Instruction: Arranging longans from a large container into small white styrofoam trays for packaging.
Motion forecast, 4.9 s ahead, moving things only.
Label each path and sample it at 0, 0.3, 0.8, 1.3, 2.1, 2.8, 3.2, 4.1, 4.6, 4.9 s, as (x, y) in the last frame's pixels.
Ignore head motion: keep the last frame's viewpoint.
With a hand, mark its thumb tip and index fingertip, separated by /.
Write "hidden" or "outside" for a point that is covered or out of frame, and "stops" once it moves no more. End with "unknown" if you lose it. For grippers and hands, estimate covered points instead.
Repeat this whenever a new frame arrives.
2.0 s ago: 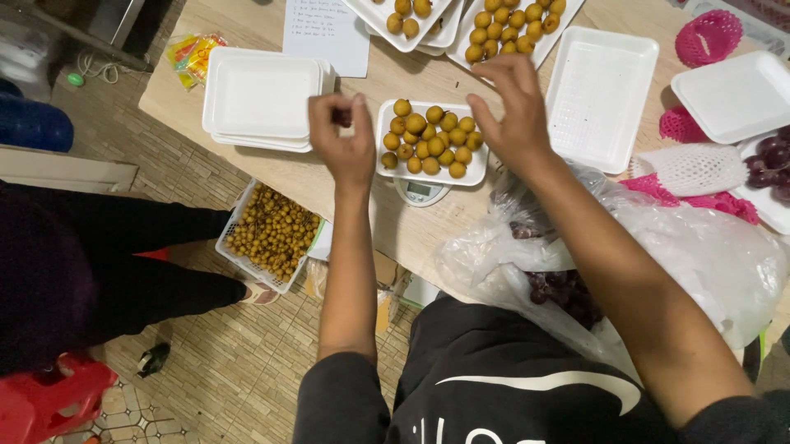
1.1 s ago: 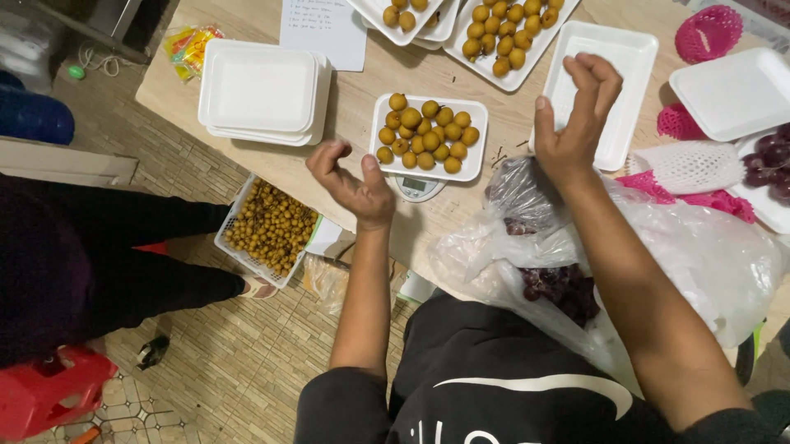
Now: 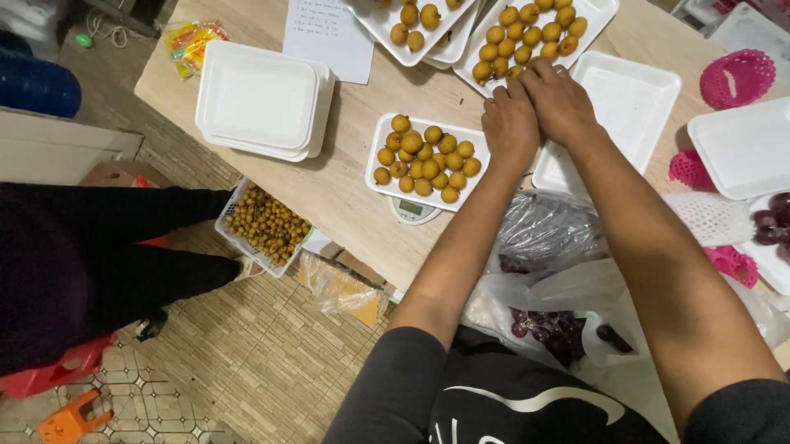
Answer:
single longan: hidden hidden hidden hidden (535, 190) (384, 255) (368, 206) (377, 184) (388, 184) (387, 186)
single longan: hidden hidden hidden hidden (509, 85) (519, 167) (477, 185) (469, 188) (463, 193) (463, 194)
left hand: (516, 98)/(516, 90) (512, 100)/(511, 94) (509, 95)/(511, 91) (505, 98)/(503, 90) (533, 204)/(534, 182) (395, 258)/(381, 244) (375, 210)/(363, 195) (384, 192)/(370, 178) (394, 192)/(383, 181) (396, 190)/(381, 178)
right hand: (525, 71)/(521, 84) (517, 70)/(530, 81) (519, 70)/(515, 80) (520, 73)/(517, 94) (514, 86)/(514, 72) (526, 168)/(530, 154) (480, 186)/(488, 173) (470, 191)/(479, 181) (471, 192)/(478, 188) (478, 194)/(485, 182)

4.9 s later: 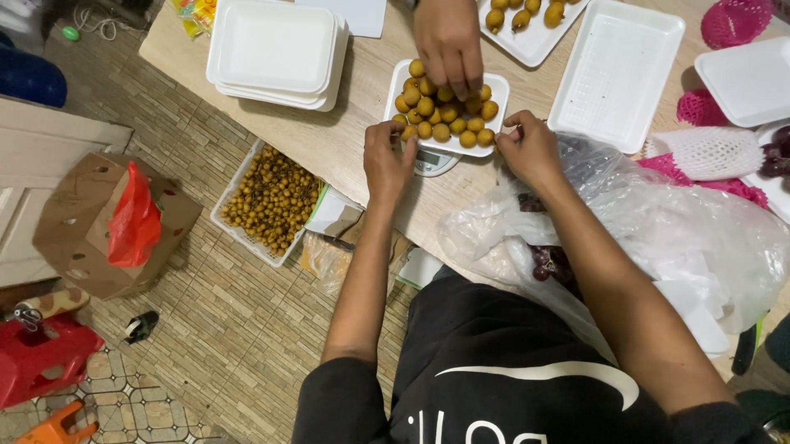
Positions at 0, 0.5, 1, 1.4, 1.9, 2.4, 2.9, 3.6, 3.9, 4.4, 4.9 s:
single longan: hidden hidden hidden hidden (522, 118) (521, 120) (502, 112) (515, 109) (521, 108) (541, 103) (538, 104)
single longan: hidden (488, 109) (488, 109) (488, 109) (488, 109) (488, 109) (488, 109) (508, 93) (517, 86) (535, 72) (537, 77)
left hand: (416, 139)/(401, 126) (386, 131)/(376, 123) (369, 131)/(360, 122) (365, 134)/(356, 125) (368, 132)/(361, 123) (369, 130)/(362, 121) (403, 135)/(398, 122) (411, 126)/(408, 112) (388, 127)/(385, 115) (381, 128)/(379, 112) (376, 131)/(374, 116)
right hand: (499, 140)/(505, 129) (521, 122)/(529, 112) (525, 120)/(531, 112) (522, 121)/(527, 115) (518, 129)/(525, 107) (518, 130)/(525, 108) (499, 122)/(510, 100) (464, 144)/(472, 120) (489, 104)/(494, 96) (539, 69)/(541, 72) (543, 68)/(536, 62)

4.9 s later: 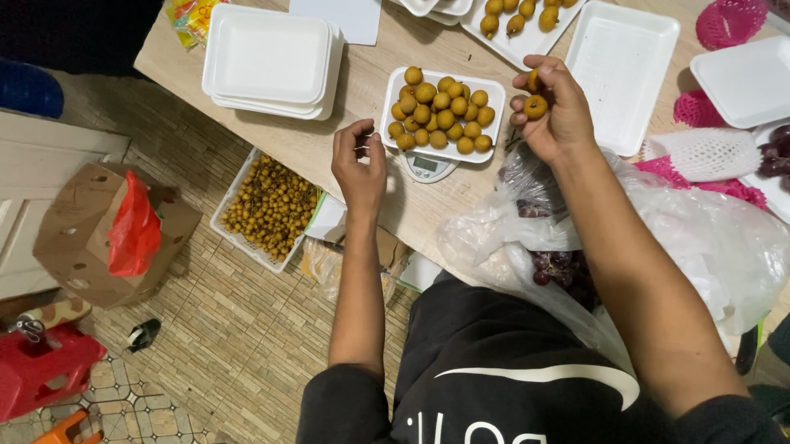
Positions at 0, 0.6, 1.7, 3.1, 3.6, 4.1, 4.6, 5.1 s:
single longan: (535, 107) (545, 114) hidden (545, 85) (553, 88) (552, 90) (531, 89) (489, 126)
single longan: (533, 80) (548, 96) hidden hidden hidden hidden (543, 104) (514, 121)
left hand: (372, 138)/(370, 123) (338, 138)/(334, 124) (429, 135)/(429, 125) (340, 113)/(326, 114) (267, 132)/(259, 140) (267, 131)/(259, 136) (274, 127)/(266, 131) (301, 120)/(286, 120)
right hand: (539, 71)/(531, 65) (539, 79)/(543, 81) (458, 116)/(462, 97) (523, 93)/(530, 74) (546, 94)/(542, 77) (544, 94)/(538, 80) (523, 104)/(521, 81) (487, 125)/(489, 101)

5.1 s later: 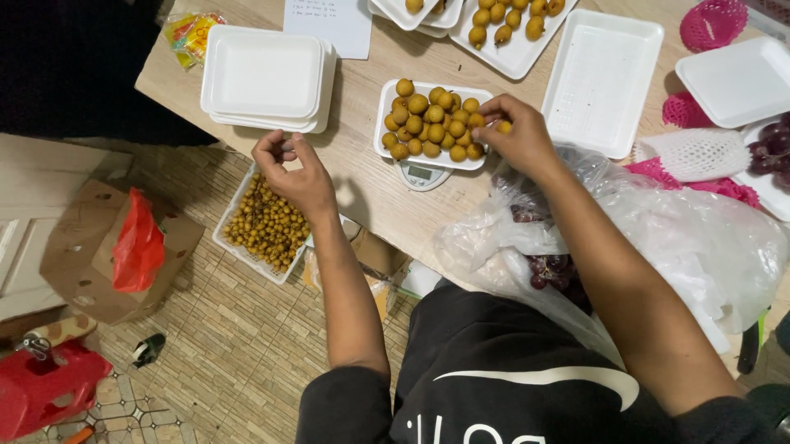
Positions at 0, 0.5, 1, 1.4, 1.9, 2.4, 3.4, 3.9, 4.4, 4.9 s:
single longan: (504, 127) (502, 123) (501, 118) (500, 115) (497, 108) hidden hidden (514, 129) (522, 133) (532, 137)
left hand: (294, 134)/(280, 134) (300, 136)/(285, 135) (299, 136)/(285, 134) (298, 142)/(290, 140) (296, 141)/(289, 139) (300, 139)/(293, 137) (377, 160)/(361, 145) (405, 162)/(392, 141) (379, 141)/(383, 135) (373, 142)/(375, 131)
right hand: (477, 132)/(478, 108) (448, 166)/(444, 151) (445, 172)/(447, 152) (501, 125)/(491, 103) (492, 115)/(488, 89) (501, 119)/(484, 110) (504, 125)/(496, 118) (502, 125)/(498, 114) (498, 124)/(489, 122) (501, 114)/(497, 108)

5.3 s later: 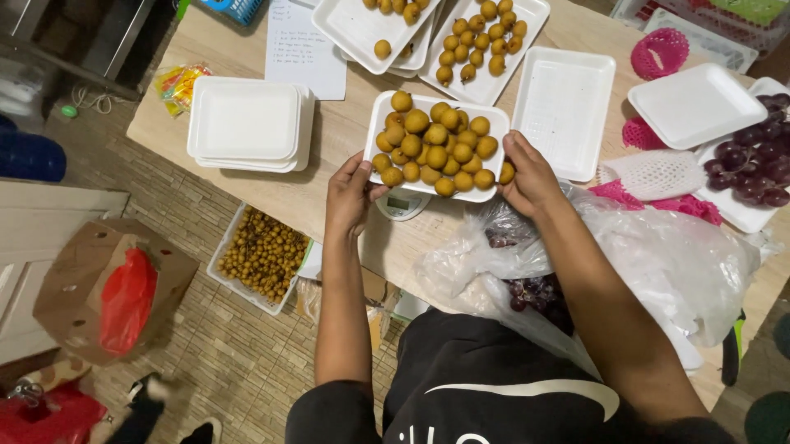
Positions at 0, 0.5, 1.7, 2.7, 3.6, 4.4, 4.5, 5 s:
white foam tray of longans: (436, 146) (495, 140) (511, 192) (510, 193) (514, 186) stops
single longan: (506, 173) (559, 182) hidden hidden hidden hidden hidden hidden
left hand: (367, 163)/(371, 149) (416, 129)/(428, 122) (422, 181)/(440, 160) (489, 144)/(510, 122) (500, 169)/(498, 140) (479, 135)/(485, 109) (502, 165)/(497, 142) (499, 171)/(500, 147)
right hand: (505, 131)/(501, 141) (573, 141)/(553, 146) (595, 159)/(549, 156) (608, 168)/(546, 164) (609, 168)/(552, 153) (607, 172)/(549, 155) stops

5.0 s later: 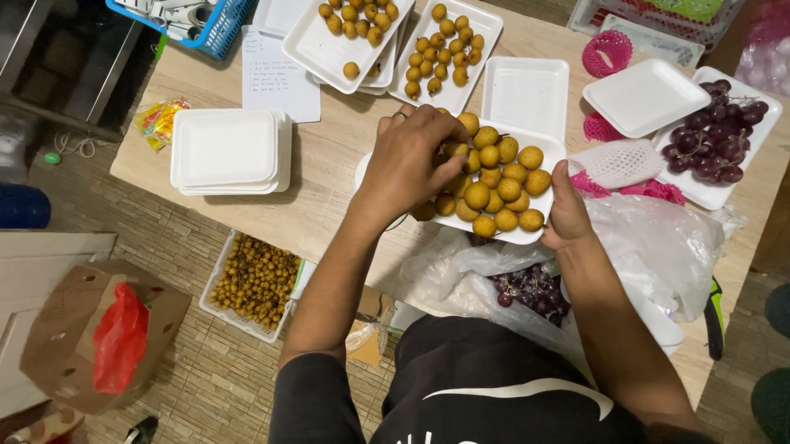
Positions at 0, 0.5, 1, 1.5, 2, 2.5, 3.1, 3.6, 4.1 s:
white foam tray of longans: (479, 178) (480, 169) (479, 162) (479, 158) (475, 161) (476, 166) (475, 163) (462, 165) (455, 156)
left hand: (463, 164)/(461, 142) (441, 169)/(430, 159) (422, 198)/(422, 168) (427, 197)/(420, 181) (467, 195)/(462, 172) (484, 185)/(481, 161) (491, 185)/(483, 163) (385, 155)/(402, 148) (395, 170)/(403, 148)
right hand: (564, 153)/(508, 149) (567, 147)/(507, 144) (566, 143)/(510, 140) (570, 140)/(511, 136) (563, 145)/(505, 142) (562, 151)/(509, 146) (560, 144)/(504, 144) (548, 134)/(492, 143) (524, 101)/(474, 123)

